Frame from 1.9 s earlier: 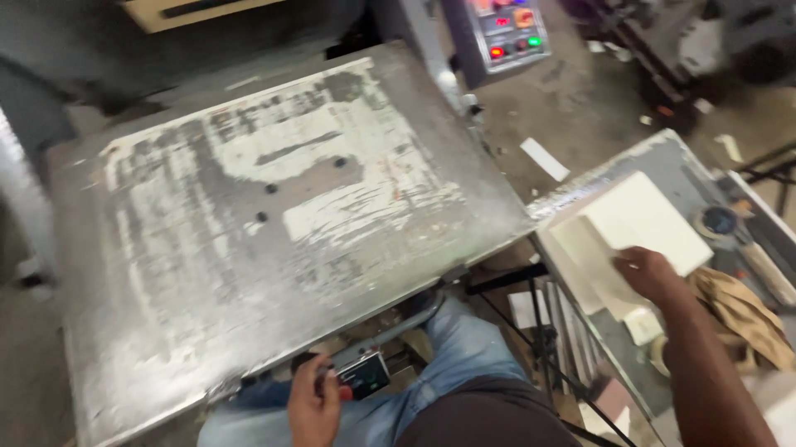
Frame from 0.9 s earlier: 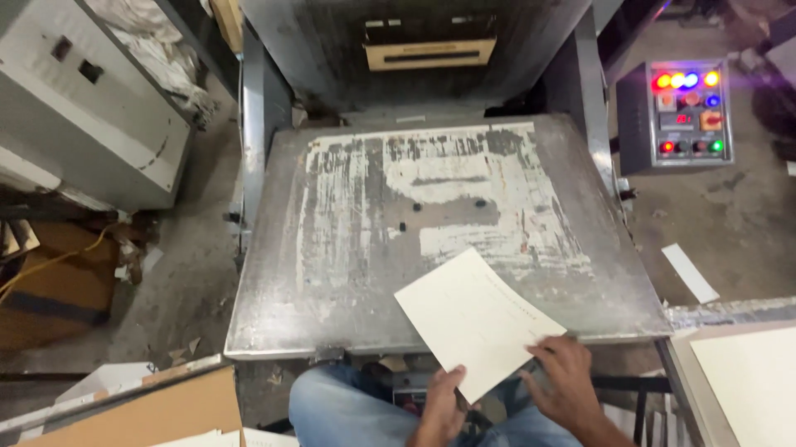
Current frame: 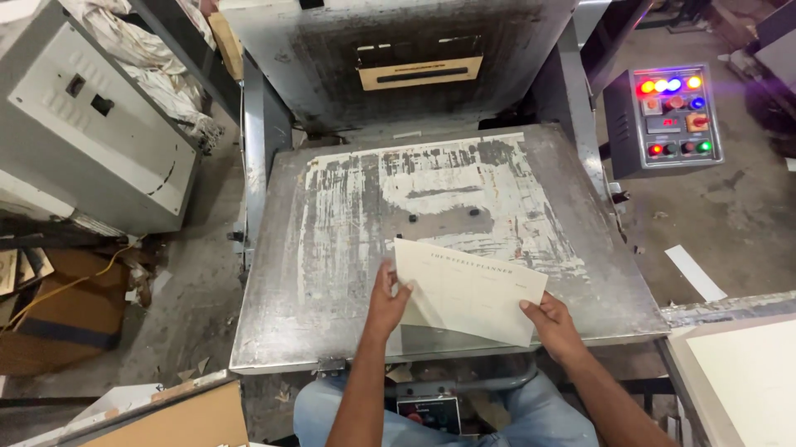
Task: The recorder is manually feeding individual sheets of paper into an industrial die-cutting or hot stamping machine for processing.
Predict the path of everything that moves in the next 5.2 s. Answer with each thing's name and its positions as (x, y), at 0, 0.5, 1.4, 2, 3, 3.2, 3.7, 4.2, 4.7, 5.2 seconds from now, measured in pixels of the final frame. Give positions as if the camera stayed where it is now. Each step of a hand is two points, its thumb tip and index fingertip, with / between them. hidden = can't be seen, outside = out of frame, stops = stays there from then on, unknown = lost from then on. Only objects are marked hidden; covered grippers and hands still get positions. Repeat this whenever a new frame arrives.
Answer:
cream weekly planner sheets: (468, 292) (467, 284) (464, 287) (475, 273) (455, 266) (455, 268) (454, 267) (454, 266) (443, 152) (443, 152)
left hand: (410, 286)/(396, 264) (411, 298)/(411, 283) (403, 305)/(402, 293) (442, 328)/(430, 313) (413, 325)/(403, 306) (420, 351)/(419, 346) (460, 426)/(453, 391) (462, 424)/(452, 404) (459, 400)/(458, 390) (455, 390)/(459, 384)
right hand: (524, 304)/(516, 293) (520, 293)/(514, 280) (535, 272)/(530, 266) (533, 301)/(528, 300) (498, 316)/(499, 289) (498, 317)/(499, 293) (498, 317)/(504, 289) (490, 310)/(506, 289) (481, 219)/(493, 200) (520, 389)/(516, 374)

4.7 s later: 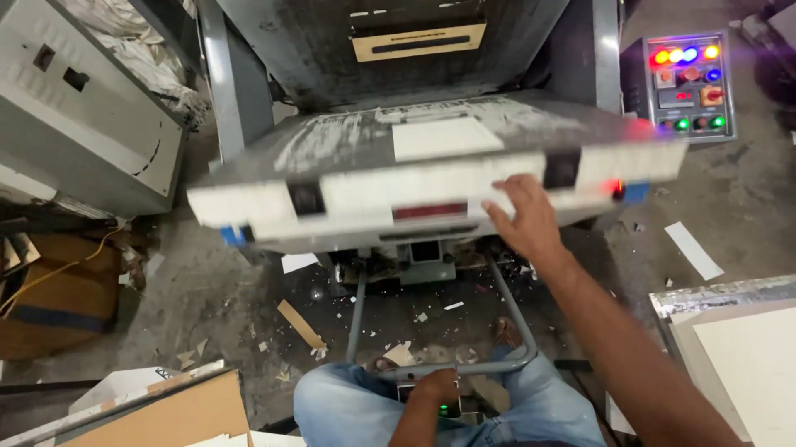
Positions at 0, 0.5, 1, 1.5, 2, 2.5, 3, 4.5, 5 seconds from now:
cream weekly planner sheets: (444, 138) (444, 138) (444, 138) (444, 138) (444, 138) (456, 255) (464, 254) hidden hidden
cream weekly planner sheets: (754, 370) (754, 370) (754, 370) (754, 370) (754, 370) (754, 370) (754, 370) outside outside
left hand: (458, 391)/(456, 380) (454, 382)/(458, 375) (458, 385)/(459, 371) (458, 367)/(462, 356) (429, 337)/(427, 303) (425, 338)/(424, 308) (415, 315)/(399, 296) unknown
right hand: (484, 211)/(498, 190) (521, 382)/(517, 367) (509, 392)/(503, 376) (501, 390)/(494, 375) (520, 318)/(516, 304) (512, 280)/(517, 292) (517, 289)/(511, 284) (731, 402)/(767, 382) (755, 402)/(782, 384)

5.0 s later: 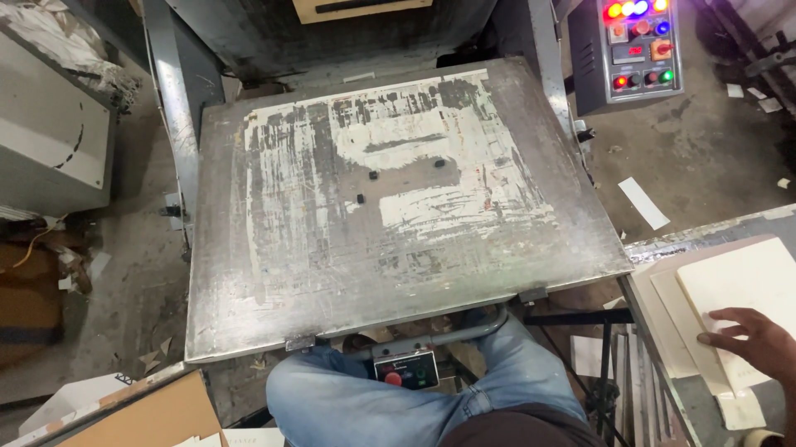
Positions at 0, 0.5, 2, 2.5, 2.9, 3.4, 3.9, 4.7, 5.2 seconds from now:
cream weekly planner sheets: (744, 304) (744, 247) (432, 255) (431, 255) (433, 253) (440, 242) (448, 236) (424, 227) (423, 229)
right hand: (696, 337)/(718, 317) (744, 285)/(747, 287) (492, 260)/(483, 252) (487, 254)/(482, 240) (499, 247)/(497, 223) (513, 226)/(507, 217) (507, 256)/(502, 254) (472, 275)/(473, 249) (471, 275)/(474, 250)

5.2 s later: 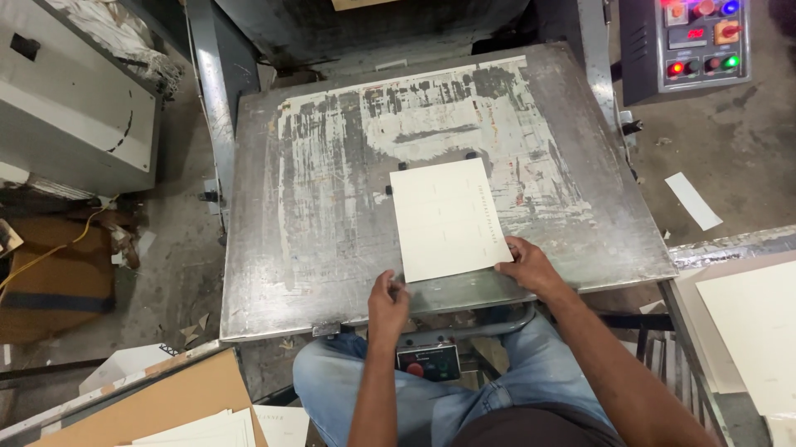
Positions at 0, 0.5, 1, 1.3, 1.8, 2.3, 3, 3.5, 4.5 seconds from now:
cream weekly planner sheets: (448, 219) (447, 221) (449, 217) (448, 218) (439, 120) (439, 120) (439, 120) (439, 120) (441, 223)
left hand: (403, 290)/(392, 271) (437, 346)/(436, 351) (464, 378)/(455, 356) (462, 386)/(455, 372) (455, 351)/(456, 344) (460, 349)/(455, 348) (466, 360)/(466, 351) (474, 365)/(468, 353) (416, 310)/(411, 276)
right hand: (497, 267)/(501, 241) (495, 268)/(496, 246) (497, 269)/(505, 239) (487, 267)/(505, 241) (480, 170)/(493, 148) (508, 356)/(501, 340) (487, 352)/(479, 340) (484, 358)/(473, 343) (506, 238)/(511, 253)

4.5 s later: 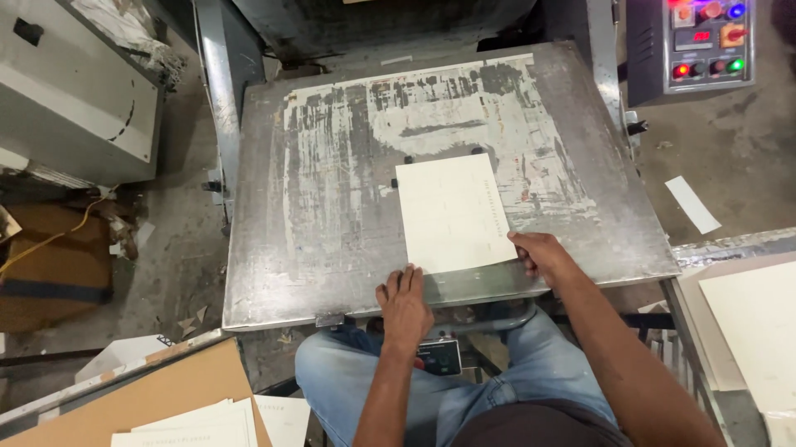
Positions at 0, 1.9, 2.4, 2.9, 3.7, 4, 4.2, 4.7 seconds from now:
cream weekly planner sheets: (454, 214) (195, 420) stops
cream weekly planner sheets: (756, 329) (756, 329) (782, 309) (784, 309) outside (607, 207) (477, 265) (464, 270)
right hand: (511, 235)/(515, 250) (704, 312)/(760, 283) (735, 344)/(761, 329) (731, 348)/(756, 325) (774, 308)/(774, 306) (630, 283)/(627, 267) (529, 313)/(510, 293) (521, 295)/(516, 288)

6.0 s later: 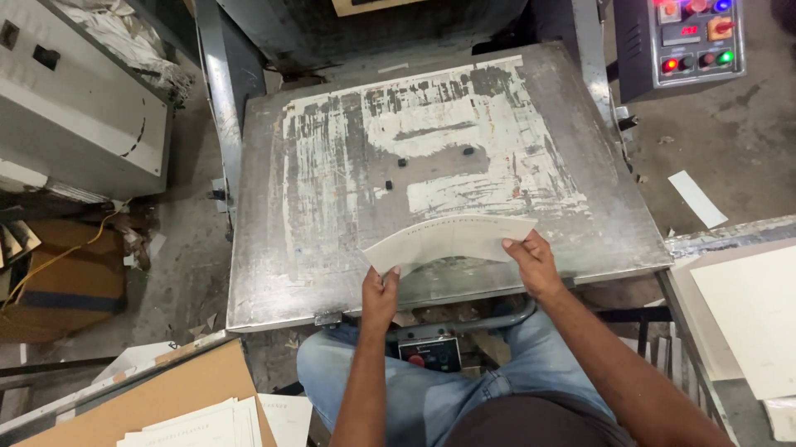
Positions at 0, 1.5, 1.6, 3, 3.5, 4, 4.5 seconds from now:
cream weekly planner sheets: (450, 241) (461, 222) (454, 219) (447, 215) (447, 214) (447, 212) (423, 99)
left hand: (397, 268)/(395, 255) (429, 281)/(417, 266) (421, 277)/(414, 263) (457, 354)/(454, 348) (460, 373)/(448, 351) (457, 372)/(449, 354) (450, 348)/(450, 340)
right hand: (507, 241)/(502, 227) (515, 246)/(512, 244) (508, 245)/(506, 244) (495, 264)/(501, 231) (496, 263)/(502, 229) (484, 254)/(500, 231) (471, 169)/(478, 147)

